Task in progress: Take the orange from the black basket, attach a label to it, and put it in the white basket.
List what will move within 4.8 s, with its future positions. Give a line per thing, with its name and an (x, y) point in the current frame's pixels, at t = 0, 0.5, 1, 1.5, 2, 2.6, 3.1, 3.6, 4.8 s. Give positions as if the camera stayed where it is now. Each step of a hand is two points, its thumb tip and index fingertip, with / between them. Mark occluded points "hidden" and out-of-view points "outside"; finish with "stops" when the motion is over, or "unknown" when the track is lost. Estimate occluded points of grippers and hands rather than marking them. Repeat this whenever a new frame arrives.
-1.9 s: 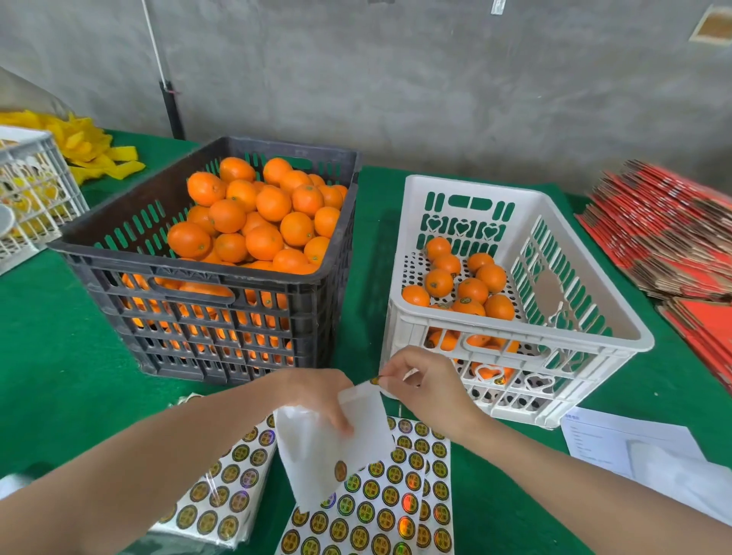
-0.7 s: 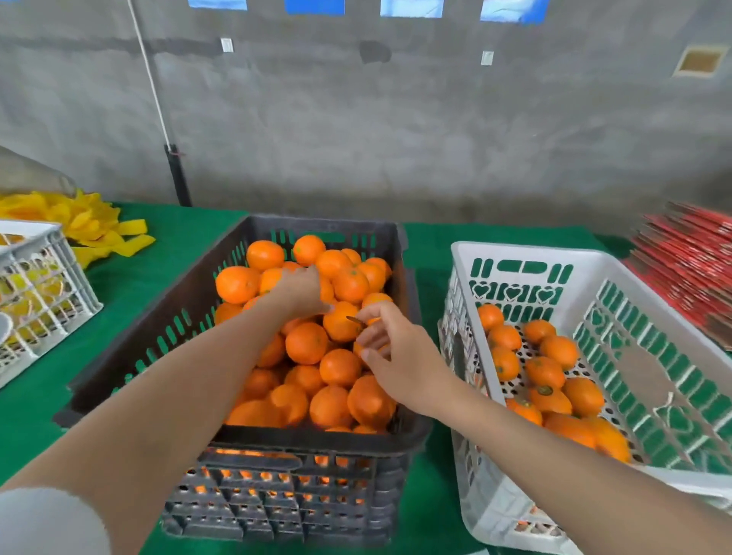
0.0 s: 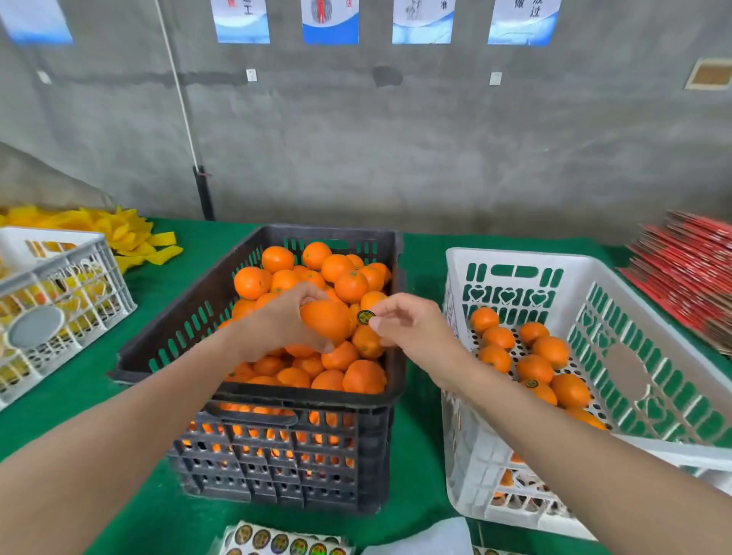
white sticker backing sheet: (429, 540) (429, 540) (429, 540) (429, 540) outside (443, 551) outside (449, 549) hidden
orange: (324, 322) (436, 352) (483, 363) (522, 328) (503, 358) (505, 371) stops
round gold sticker: (366, 317) (464, 361) (517, 373) hidden hidden hidden hidden hidden hidden
round gold sticker: hidden hidden hidden hidden outside outside outside outside (380, 284)
left hand: (334, 349)/(335, 297) (470, 413)/(463, 312) (523, 420)/(510, 327) (489, 374)/(486, 357) outside/(400, 501) (423, 521)/(435, 512) outside/(452, 546) (436, 533)/(449, 514) (372, 323)/(377, 325)
right hand: (368, 322)/(368, 318) (456, 353)/(465, 362) (508, 366)/(518, 353) (523, 343)/(521, 303) (511, 368)/(500, 338) outside outside (459, 545)/(461, 544) (386, 292)/(380, 285)

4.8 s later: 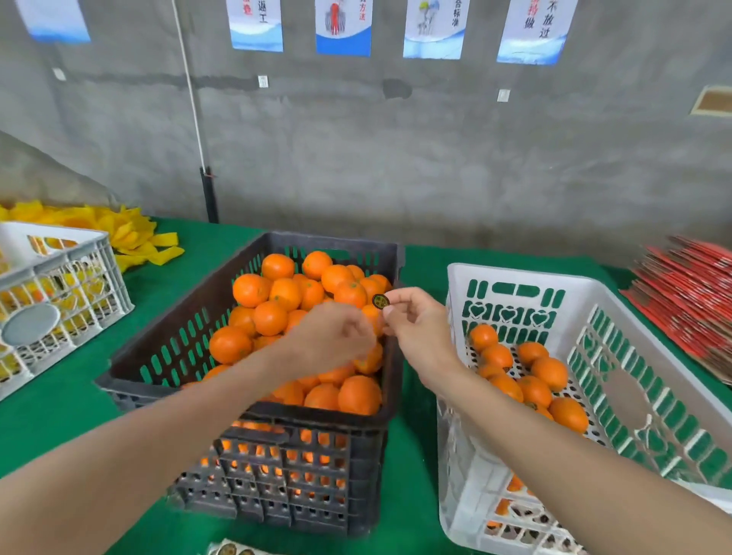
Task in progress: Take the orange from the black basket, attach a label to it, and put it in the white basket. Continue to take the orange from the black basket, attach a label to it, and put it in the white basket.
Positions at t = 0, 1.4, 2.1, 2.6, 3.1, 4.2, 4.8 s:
orange: hidden (434, 324) (505, 368) (547, 339) (614, 443) stops
round gold sticker: (380, 301) (468, 328) (559, 391) (578, 344) hidden hidden hidden
left hand: (370, 341)/(375, 344) (467, 328)/(450, 284) (562, 398)/(529, 325) (487, 351)/(498, 345) (465, 402)/(478, 429) outside outside
right hand: (385, 309)/(380, 302) (461, 317)/(467, 326) (556, 374)/(609, 298) (556, 367)/(556, 321) (569, 397)/(555, 383) outside outside

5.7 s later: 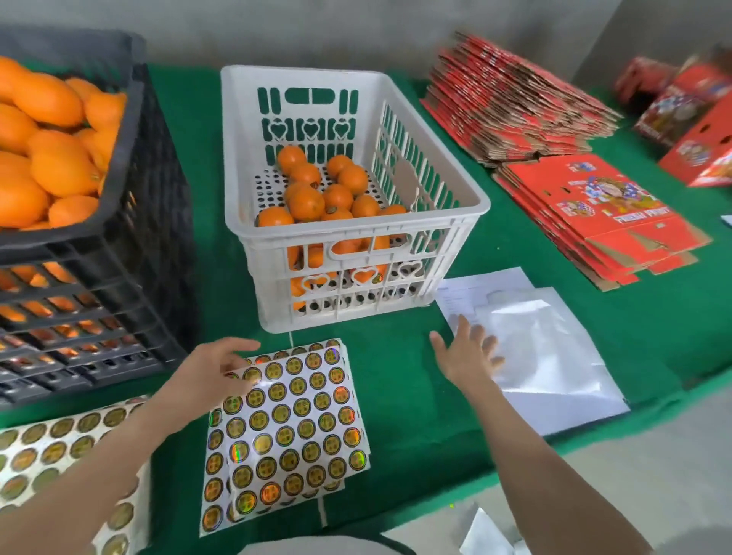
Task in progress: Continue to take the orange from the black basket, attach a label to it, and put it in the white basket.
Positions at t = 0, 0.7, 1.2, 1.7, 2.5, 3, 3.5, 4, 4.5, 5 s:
sheet of round holographic stickers: (295, 426) (283, 411) (257, 422) (225, 411) (250, 354) stops
orange: hidden hidden hidden hidden hidden hidden outside outside (30, 26) (88, 17)
round gold sticker: hidden hidden hidden hidden (218, 268) (8, 140) (76, 123) (102, 70) (170, 122) (199, 135)
left hand: (248, 389)/(261, 348) (241, 359)/(249, 363) (225, 351)/(229, 359) (227, 336)/(232, 335) (209, 315)/(211, 296) unknown
right hand: (435, 333)/(463, 316) (257, 350)/(244, 348) (239, 356)/(222, 343) (241, 345)/(236, 313) (213, 257)/(200, 257) (39, 133)/(19, 136) (94, 122)/(75, 120) (106, 72)/(83, 51) (173, 116)/(158, 114) (134, 148)/(141, 85)

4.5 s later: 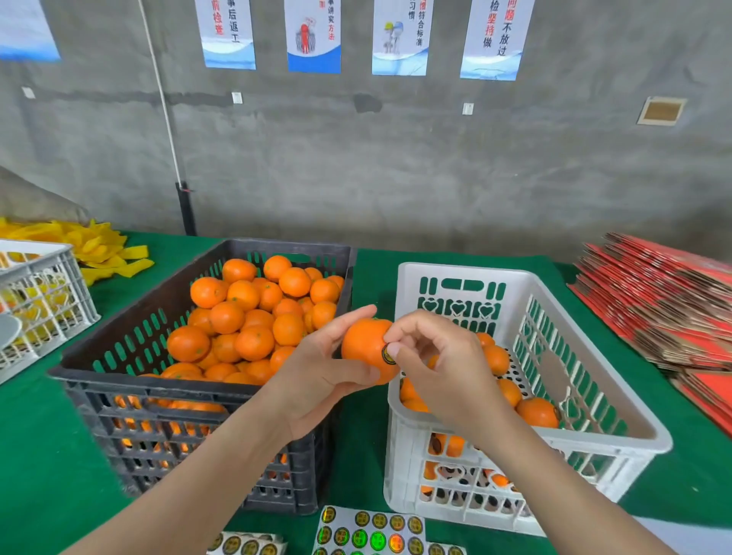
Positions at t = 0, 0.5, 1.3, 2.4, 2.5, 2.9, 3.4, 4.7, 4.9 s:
sheet of round holographic stickers: (369, 533) (369, 533) hidden outside outside outside outside outside outside
orange: (369, 348) (391, 357) (441, 335) (492, 377) stops
orange: hidden hidden hidden (367, 351) (383, 412) (399, 507) (402, 519) (388, 484) (396, 495)
round gold sticker: (390, 354) (402, 364) hidden (494, 371) stops
round gold sticker: hidden hidden hidden hidden hidden hidden hidden (437, 487) (421, 506)
left hand: (382, 380)/(383, 310) (402, 389)/(393, 326) (297, 291)/(302, 282) (393, 399)/(374, 327) (405, 466)/(391, 394) (411, 522)/(410, 517) (413, 521)/(416, 530) (401, 498)/(407, 488) (411, 523)/(416, 501)
right hand: (389, 344)/(383, 346) (367, 367)/(377, 326) (442, 346)/(440, 327) (398, 524)/(420, 528) (396, 527)/(411, 515) (404, 539)/(411, 506) (424, 527)/(415, 521) (435, 492)/(439, 499) (417, 498)/(425, 507)

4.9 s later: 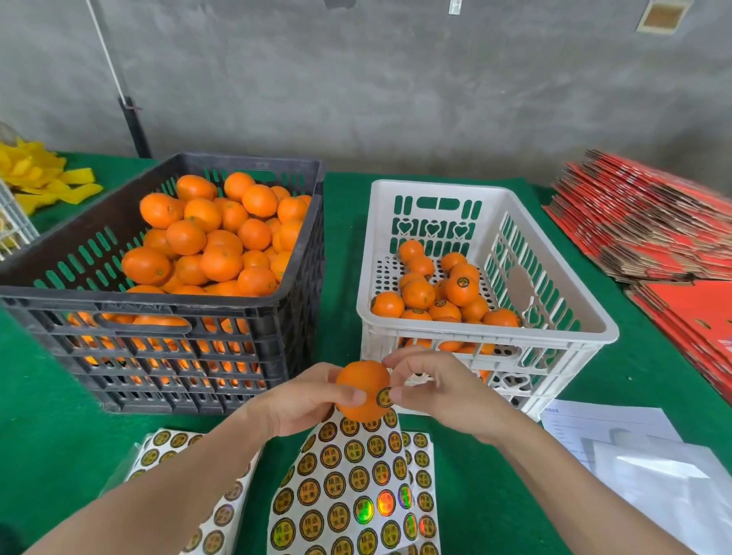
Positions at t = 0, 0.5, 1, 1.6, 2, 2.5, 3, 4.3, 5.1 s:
sheet of round holographic stickers: (343, 490) (340, 494) (332, 461) (342, 440) (374, 447) (375, 459) (339, 501) hidden (350, 461)
orange: (364, 390) (369, 392) (390, 311) (415, 312) stops
orange: hidden hidden hidden hidden hidden hidden hidden (224, 221) (292, 229)
round gold sticker: (385, 397) (384, 393) (410, 311) (416, 303) stops
round gold sticker: hidden hidden hidden hidden (365, 368) (358, 361) (353, 354) (237, 201) (304, 237)
left hand: (374, 410)/(383, 396) (383, 413)/(391, 400) (358, 346)/(375, 389) (341, 370)/(351, 351) (356, 366)/(368, 354) (365, 369)/(373, 360) (340, 371)/(340, 369) (240, 244)/(243, 207) (294, 211)/(322, 201)
right hand: (382, 390)/(388, 396) (376, 384)/(384, 372) (374, 344)/(380, 282) (399, 274)/(395, 258) (362, 365)/(360, 357) (363, 384)/(368, 390) (363, 419)/(352, 353) (258, 267)/(250, 213) (320, 247)/(324, 253)

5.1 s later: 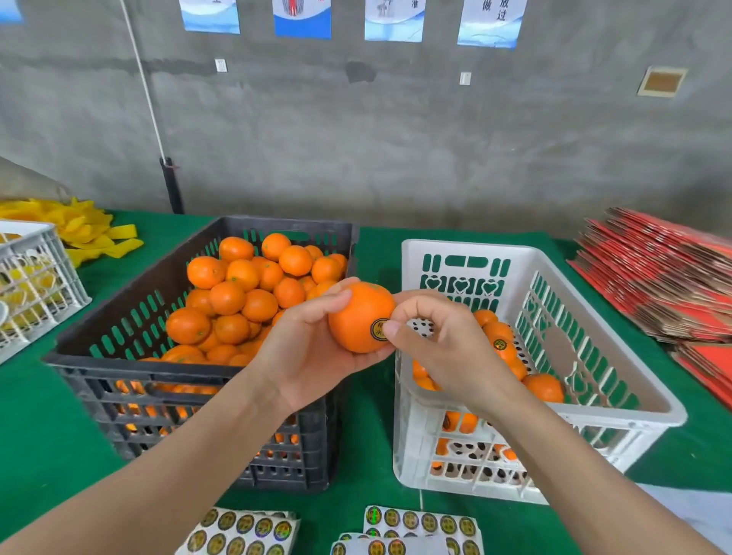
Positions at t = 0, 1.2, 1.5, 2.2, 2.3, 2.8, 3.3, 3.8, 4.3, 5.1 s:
sheet of round holographic stickers: (395, 546) (395, 546) (395, 546) outside outside outside outside outside outside hidden
orange: (363, 317) (529, 344) (537, 366) (529, 372) stops
round gold sticker: (380, 330) hidden hidden (520, 375) stops
round gold sticker: hidden hidden hidden hidden hidden hidden (390, 516) (402, 508) (344, 322) (277, 271)
left hand: (356, 293)/(377, 278) (404, 324)/(425, 346) (409, 389)/(426, 408) (386, 549)/(393, 523) (383, 542)/(389, 520) (398, 520)/(398, 538) (387, 507)/(388, 513) (388, 506)/(383, 499) (332, 377)/(335, 377) (248, 300)/(242, 280)
right hand: (379, 326)/(385, 335) (536, 359)/(533, 332) (512, 341)/(508, 316) (410, 550)/(412, 536) (409, 545)/(404, 521) (405, 508)/(402, 504) (397, 534)/(402, 527) (415, 508)/(412, 517) (348, 343)/(348, 319) (276, 314)/(276, 270)

